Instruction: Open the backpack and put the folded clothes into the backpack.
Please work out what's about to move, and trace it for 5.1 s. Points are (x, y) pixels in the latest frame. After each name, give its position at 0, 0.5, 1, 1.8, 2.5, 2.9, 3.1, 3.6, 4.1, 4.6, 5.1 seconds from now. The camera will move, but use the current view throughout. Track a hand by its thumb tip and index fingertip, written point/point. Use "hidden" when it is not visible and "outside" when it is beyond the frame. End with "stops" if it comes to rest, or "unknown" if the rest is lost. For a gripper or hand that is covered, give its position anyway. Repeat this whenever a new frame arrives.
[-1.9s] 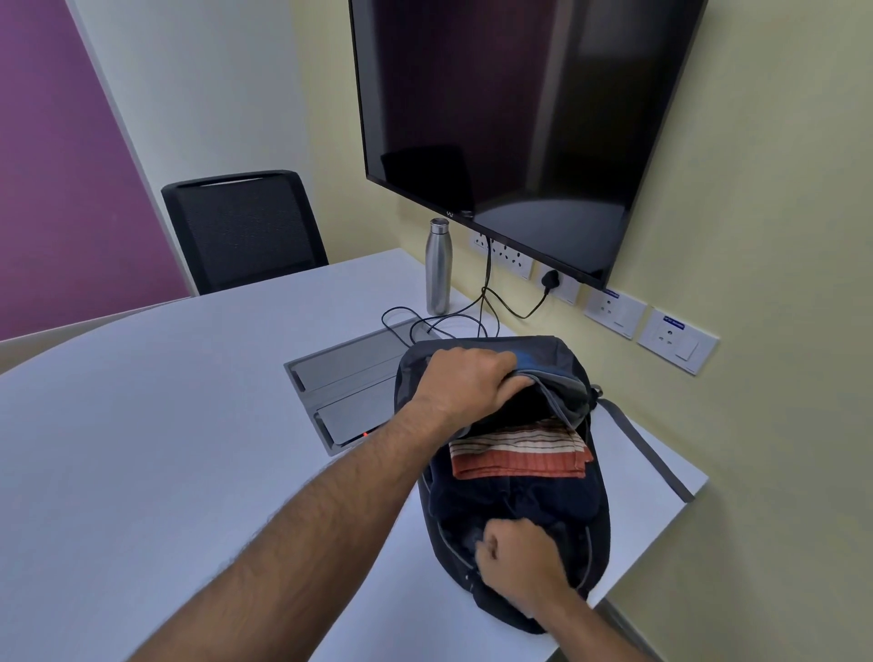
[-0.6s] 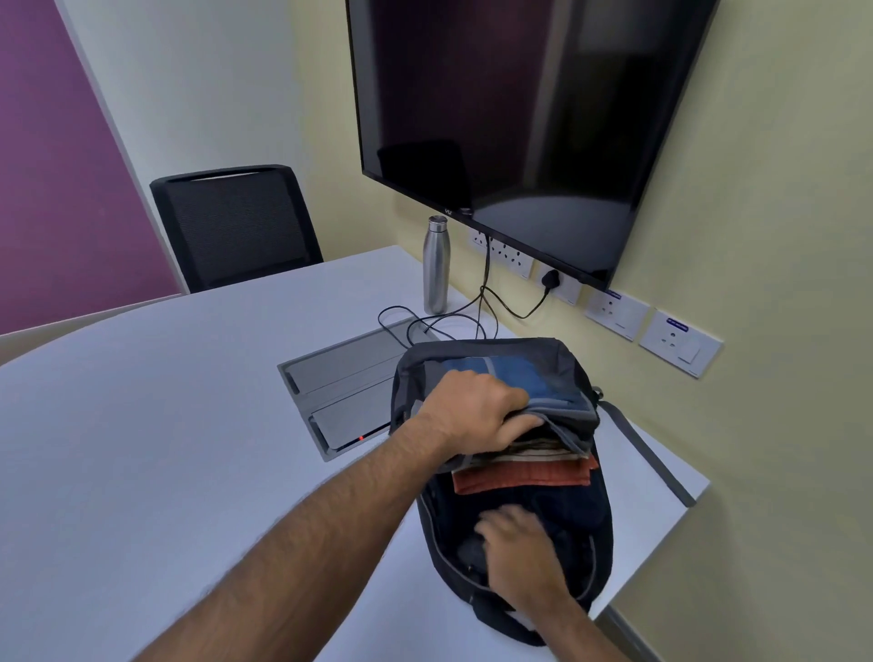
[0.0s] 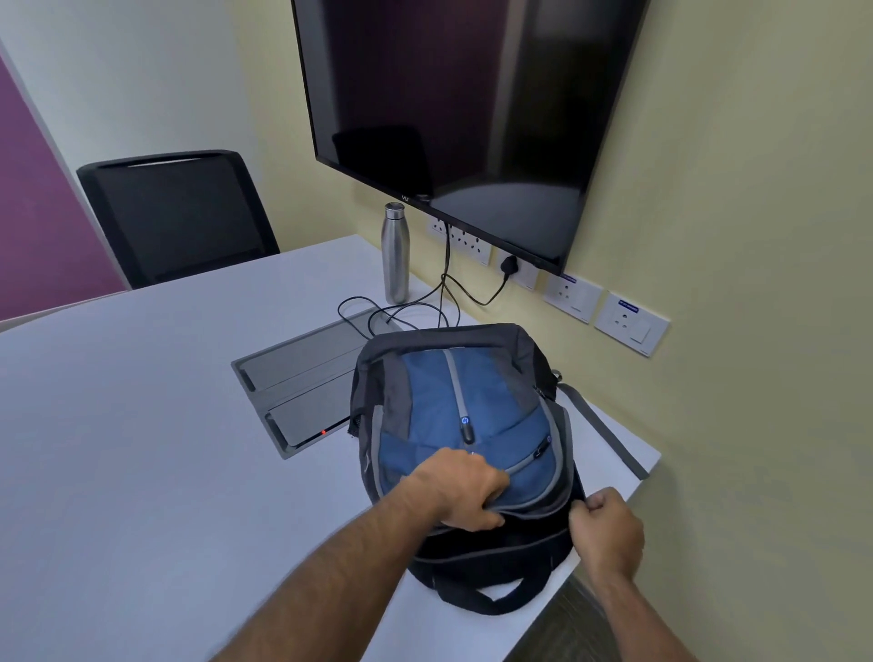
left hand: (501, 513)/(485, 490) (481, 473)/(453, 479) (353, 464)/(350, 447) (374, 445)/(373, 436) (338, 474)/(356, 463) (341, 512)/(358, 508) (351, 539)/(369, 532) (397, 580)/(405, 570) (398, 575)/(401, 570) (400, 581)/(397, 580) (410, 566)/(410, 551)
right hand: (584, 513)/(582, 515) (510, 421)/(517, 427) (409, 442)/(434, 372) (410, 455)/(433, 384) (409, 456)/(432, 384) (408, 458)/(431, 383) (405, 455)/(432, 385) (411, 447)/(442, 399) (436, 555)/(411, 497) (418, 575)/(424, 579) (410, 573)/(414, 582)

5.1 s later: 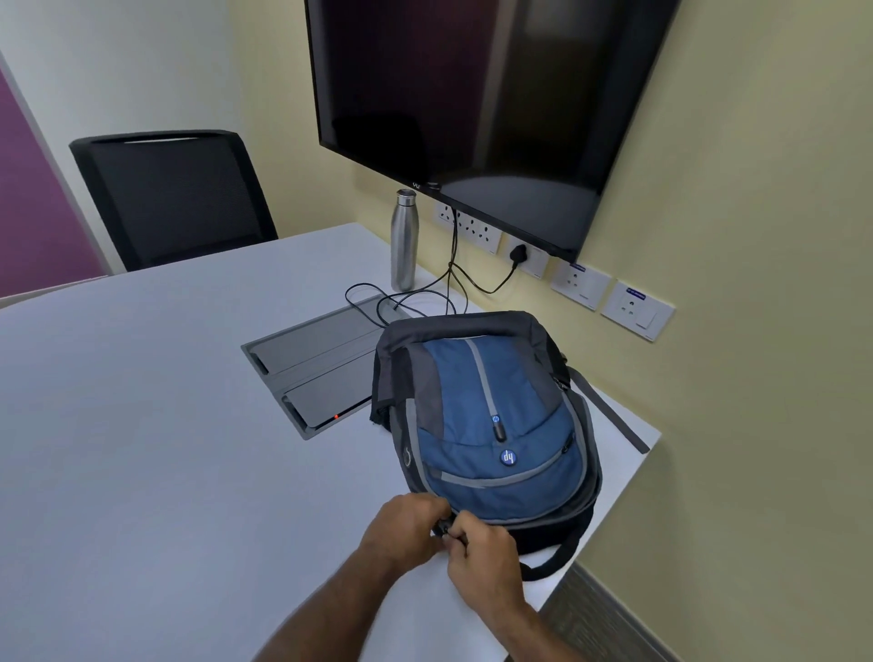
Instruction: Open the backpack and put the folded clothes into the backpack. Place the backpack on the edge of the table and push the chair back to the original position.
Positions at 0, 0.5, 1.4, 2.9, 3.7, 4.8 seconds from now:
blue and black backpack: (486, 430) (485, 430) (491, 430) (495, 429) (493, 429) (499, 418)
left hand: (445, 535)/(443, 521) (434, 515)/(431, 513) (565, 504)/(521, 494) (572, 478)/(561, 464) (581, 470)/(554, 466) (401, 349)/(430, 371)
right hand: (448, 540)/(453, 548) (493, 543)/(501, 548) (611, 515)/(616, 512) (597, 414)/(599, 406) (578, 411)/(570, 407) (595, 439)/(581, 412)

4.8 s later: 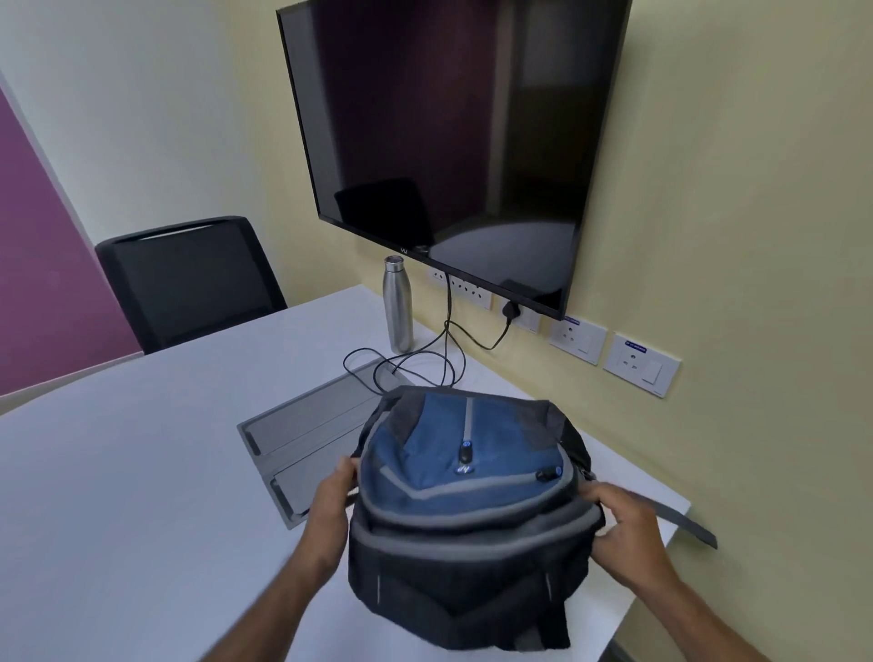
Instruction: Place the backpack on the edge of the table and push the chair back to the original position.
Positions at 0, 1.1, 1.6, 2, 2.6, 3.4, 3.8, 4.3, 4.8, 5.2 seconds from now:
blue and black backpack: (472, 512) (535, 457) (551, 436) (619, 410) (638, 397) stops
left hand: (349, 447)/(390, 463) (458, 473)/(438, 416) (457, 440)/(460, 409) (533, 387)/(535, 358) (570, 363)/(567, 337) (601, 400)/(570, 345) (659, 544)/(610, 425) outside unknown
right hand: (588, 531)/(567, 500) (625, 534)/(629, 485) (625, 495)/(646, 470) (680, 459)/(712, 439) (700, 435)/(733, 412) (715, 452)/(800, 422) (727, 588)/(844, 530) outside unknown

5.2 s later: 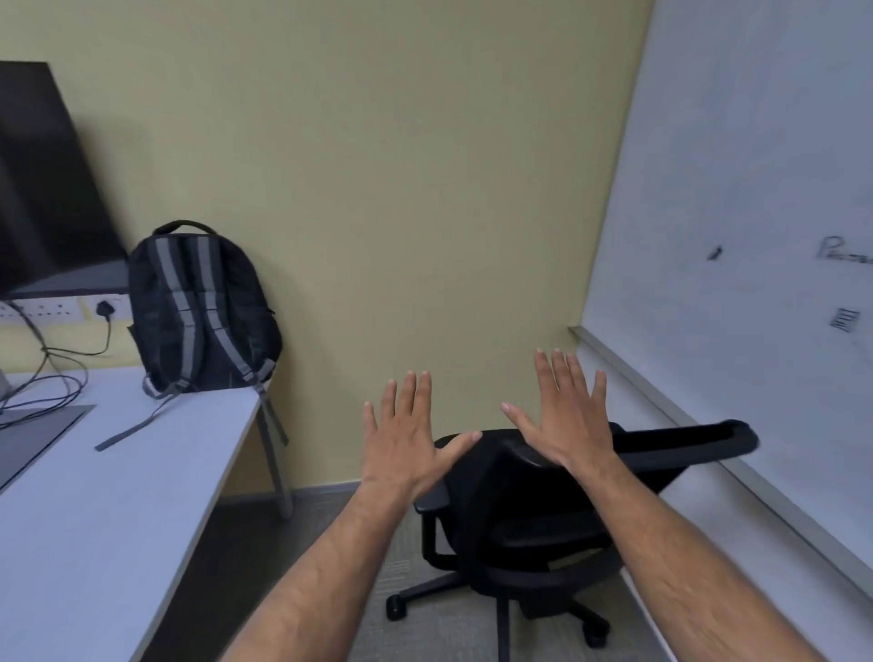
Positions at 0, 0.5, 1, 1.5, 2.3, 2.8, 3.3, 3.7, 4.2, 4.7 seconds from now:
black office chair with armrests: (559, 508) (559, 508) (544, 519) (543, 522) (511, 544) (446, 573) (400, 601) (375, 599) (339, 584) (302, 563)
left hand: (477, 429)/(421, 370) (658, 441)/(593, 383) (668, 445)/(598, 456) (660, 453)/(595, 466) (603, 488)/(535, 503) (568, 514)/(493, 539) (552, 517)/(478, 560) (527, 486)/(474, 543) (464, 440)/(423, 493) (398, 404)/(361, 450)
right hand: (508, 401)/(545, 350) (662, 422)/(672, 381) (667, 434)/(665, 441) (672, 439)/(690, 460) (617, 471)/(641, 491) (565, 490)/(584, 499) (531, 488)/(534, 492) (505, 460)/(503, 466) (446, 422)/(441, 433) (386, 393)/(378, 406)

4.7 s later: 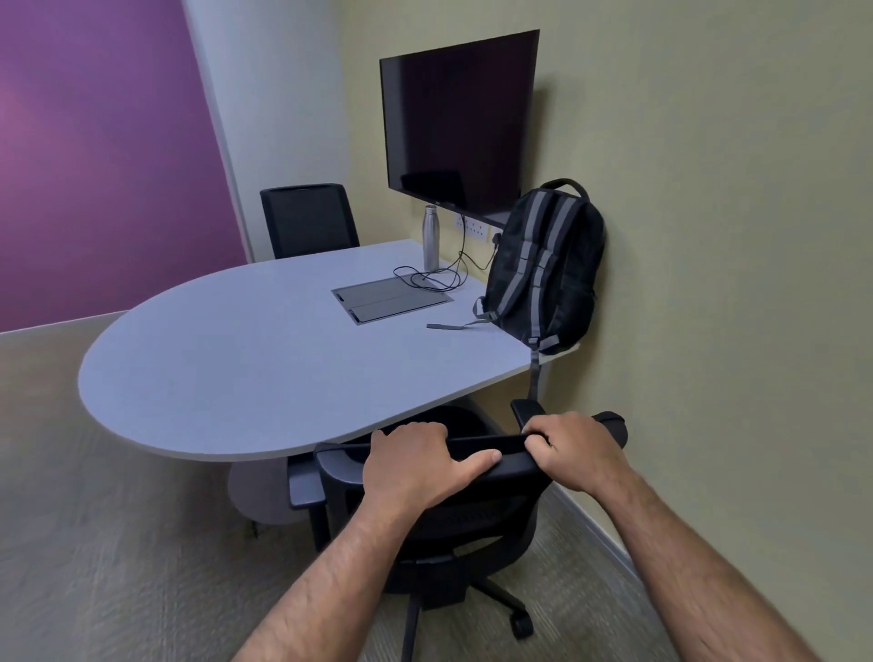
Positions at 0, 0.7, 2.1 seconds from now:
black office chair with armrests: (443, 508) (494, 417) (505, 366)
left hand: (501, 449)/(444, 455) (515, 363)/(466, 383) (528, 317)/(485, 340)
right hand: (533, 433)/(524, 441) (533, 356)/(531, 366) (530, 309)/(524, 320)

